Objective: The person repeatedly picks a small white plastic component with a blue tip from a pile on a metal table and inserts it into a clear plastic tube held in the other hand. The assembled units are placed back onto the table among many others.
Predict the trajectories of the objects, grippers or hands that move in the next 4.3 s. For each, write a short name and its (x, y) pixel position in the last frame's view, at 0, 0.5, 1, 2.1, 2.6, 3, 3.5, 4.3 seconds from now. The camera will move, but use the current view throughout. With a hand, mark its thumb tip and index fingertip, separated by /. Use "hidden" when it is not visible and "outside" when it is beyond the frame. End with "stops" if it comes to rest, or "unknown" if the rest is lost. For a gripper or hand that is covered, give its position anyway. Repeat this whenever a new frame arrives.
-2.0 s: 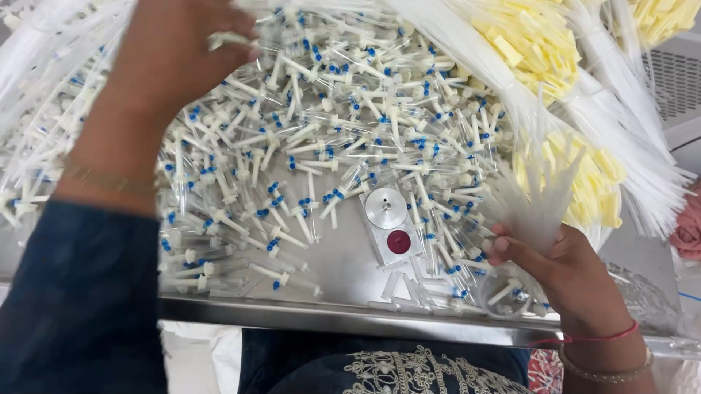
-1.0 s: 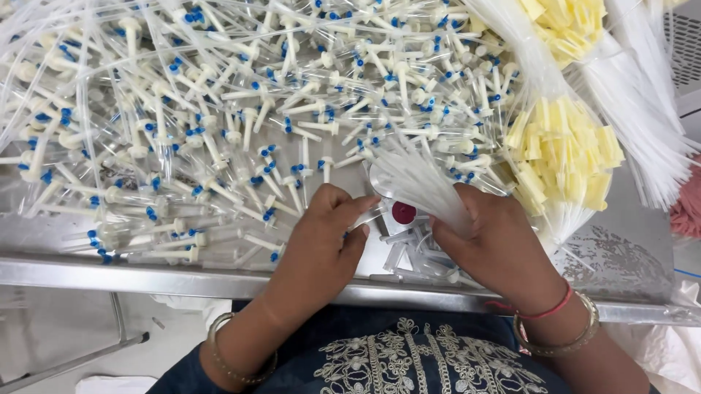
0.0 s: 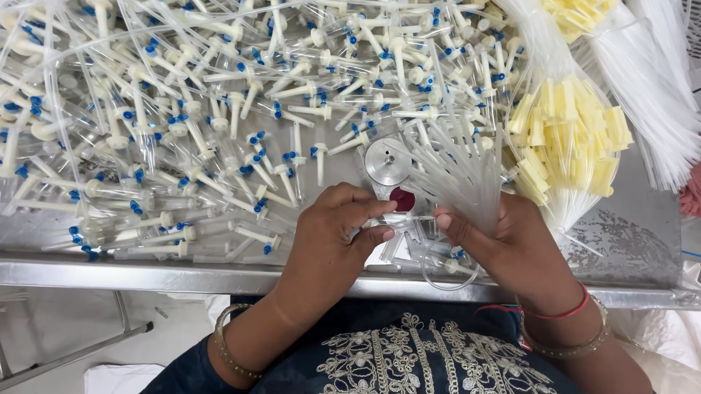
bundle of clear plastic tubes: (471, 195) (468, 199) (471, 200) (695, 229) (590, 229) (579, 212) (606, 195) (574, 188)
white spike chamber with blue tip: (383, 220) (385, 222) (385, 223) (361, 319) (366, 322) (357, 324) (331, 315) hidden
left hand: (394, 234)/(393, 203) (392, 235)/(392, 206) (392, 236)/(394, 208) (317, 265)/(303, 259) (395, 249)/(389, 124) (410, 244)/(421, 123) (425, 96)/(435, 43) (369, 78)/(359, 49)
right hand: (443, 221)/(440, 218) (440, 226)/(443, 218) (443, 225)/(443, 219) (680, 216)/(656, 191) (541, 261)/(540, 253) (531, 239)/(528, 230) (550, 217)/(551, 202) (524, 214)/(520, 206)

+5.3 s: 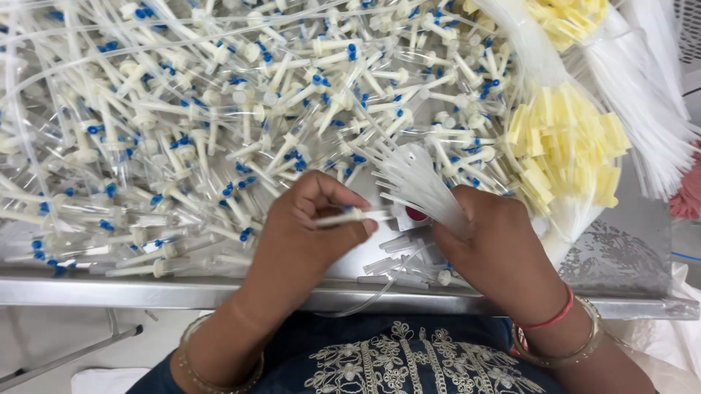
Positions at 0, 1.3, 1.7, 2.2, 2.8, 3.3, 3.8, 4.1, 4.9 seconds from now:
bundle of clear plastic tubes: (436, 199) (493, 199) (487, 203) (535, 194) (488, 198) (458, 188) (494, 208) (480, 209) (542, 190)
white spike chamber with blue tip: (356, 216) (374, 231) (377, 234) (384, 291) (367, 292) hidden hidden hidden hidden
white spike chamber with blue tip: hidden (310, 199) (310, 199) (310, 199) (355, 219) (389, 234) (399, 231) (403, 232) (348, 312)
left hand: (371, 228)/(355, 208) (387, 244)/(395, 222) (390, 247)/(400, 227) (357, 308)/(375, 285) (342, 191)/(348, 173) (394, 244)/(396, 223) (403, 242)/(406, 228) (407, 246)/(414, 228) (368, 229)/(363, 231)
right hand: (436, 228)/(452, 217) (453, 223)/(449, 221) (448, 229)/(445, 230) (489, 218)/(480, 208) (454, 223)/(452, 213) (455, 218)/(460, 198) (458, 231)/(452, 226) (449, 234)/(446, 227) (500, 202)/(486, 207)

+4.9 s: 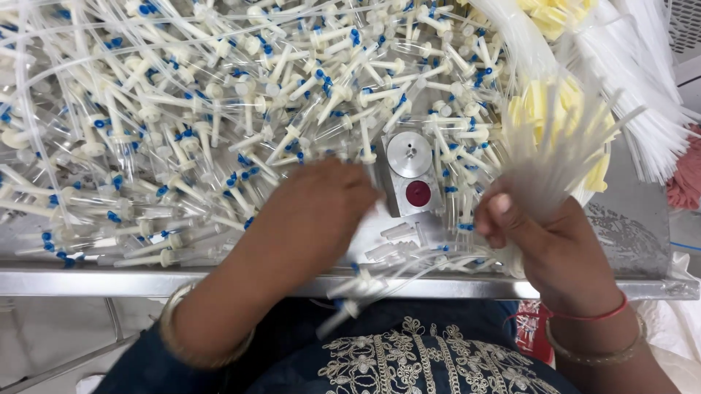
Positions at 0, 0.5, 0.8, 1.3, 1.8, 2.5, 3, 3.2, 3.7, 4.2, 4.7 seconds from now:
bundle of clear plastic tubes: (539, 186) (517, 187) (514, 187) (448, 192) (506, 200) (506, 200) (495, 206) (492, 206) (523, 201) (496, 196) (441, 201)
white spike chamber with blue tip: (368, 158) (368, 158) (375, 179) (388, 200) (402, 222) (402, 222) (399, 227) (400, 230) (350, 300) hidden hidden
left hand: (369, 226)/(364, 228) (355, 175)/(363, 164) (351, 176)/(370, 151) (356, 230)/(357, 216) (392, 240)/(407, 209) (389, 237)/(403, 211) (389, 241)/(406, 217) (391, 243)/(407, 219) (315, 198)/(340, 181) (401, 222)/(403, 211) (404, 232)/(401, 218)
right hand: (499, 198)/(485, 204) (476, 210)/(478, 201) (477, 211)/(473, 203) (445, 219)/(455, 200) (465, 216)/(461, 216) (465, 218)/(460, 217) (456, 229)/(457, 225) (453, 228)/(453, 225) (476, 222)/(476, 218) (470, 219)/(470, 201) (442, 225)/(450, 209)

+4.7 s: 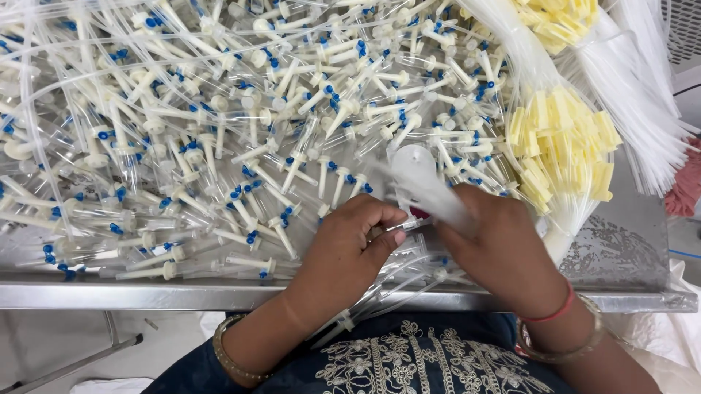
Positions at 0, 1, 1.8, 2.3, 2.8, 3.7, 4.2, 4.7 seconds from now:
bundle of clear plastic tubes: (440, 201) (471, 207) (523, 186) (438, 193) (513, 194) (506, 199) (501, 201) (500, 207)
white spike chamber with blue tip: (396, 224) (398, 233) (341, 305) (341, 305) hidden hidden hidden hidden
white spike chamber with blue tip: hidden hidden hidden hidden (405, 216) (403, 217) (400, 219) (402, 230)
left hand: (402, 234)/(399, 219) (403, 244)/(407, 227) (321, 155)/(315, 144) (380, 212)/(397, 184) (419, 231)/(415, 205) (412, 232)/(409, 207) (410, 236)/(409, 211) (405, 241)/(408, 221)
right hand: (441, 226)/(449, 209) (441, 231)/(444, 232) (471, 207)/(475, 199) (438, 218)/(450, 204) (469, 212)/(460, 209) (459, 214)/(452, 214) (456, 219)/(452, 217) (456, 227)/(448, 222)

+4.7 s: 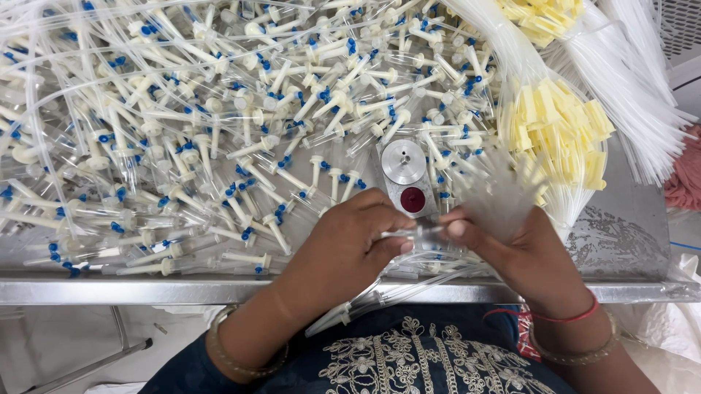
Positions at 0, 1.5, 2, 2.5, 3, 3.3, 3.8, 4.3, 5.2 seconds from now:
bundle of clear plastic tubes: (501, 208) (492, 200) (481, 203) (470, 210) (533, 193) (518, 196) (427, 200) (496, 196) (522, 200)
white spike chamber with blue tip: hidden (397, 226) (394, 230) (398, 233) (334, 268) (334, 268) hidden hidden hidden
white spike chamber with blue tip: hidden hidden hidden hidden hidden hidden (389, 222) (393, 226) (355, 261)
left hand: (406, 242)/(408, 223) (399, 237)/(403, 215) (397, 243)/(404, 220) (397, 246)/(403, 226) (356, 117)/(352, 96) (352, 110)/(363, 77) (390, 234)/(403, 209) (389, 235)/(399, 212) (369, 263)/(371, 252)
right hand: (457, 229)/(449, 224) (452, 221)/(444, 221) (447, 224)/(443, 224) (436, 238)/(440, 233) (491, 200)/(477, 211) (467, 213)/(472, 209) (434, 228)/(442, 212) (455, 222)/(450, 221) (470, 216)/(461, 211)

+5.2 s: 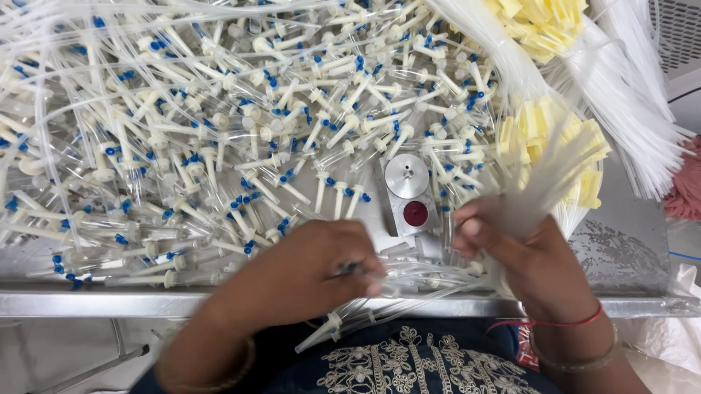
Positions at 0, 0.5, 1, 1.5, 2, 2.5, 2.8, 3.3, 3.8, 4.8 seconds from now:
bundle of clear plastic tubes: (524, 208) (509, 199) (416, 205) (503, 206) (487, 212) (485, 215) (537, 197) (466, 199) (460, 199) (481, 209)
white spike chamber with blue tip: (356, 268) (331, 266) hidden hidden hidden hidden hidden hidden hidden hidden
white spike chamber with blue tip: hidden hidden (343, 202) (396, 226) (393, 231) (385, 235) (344, 286) hidden hidden hidden
white spike chamber with blue tip: hidden hidden hidden hidden hidden hidden hidden (373, 205) (391, 225) (398, 230)
left hand: (371, 271)/(372, 260) (323, 136)/(341, 120) (348, 216)/(341, 195) (385, 235)/(388, 217) (384, 239)/(392, 223) (385, 245)/(390, 233) (367, 230)/(360, 222) (383, 224)/(376, 200) (389, 235)/(398, 209) (390, 242)/(410, 220)
right hand: (472, 224)/(462, 218) (466, 217)/(464, 210) (428, 237)/(437, 219) (457, 230)/(451, 229) (448, 236)/(445, 234) (443, 239)/(440, 234) (488, 209)/(479, 211) (452, 225)/(450, 209) (445, 229)/(441, 206) (447, 230)/(442, 230)

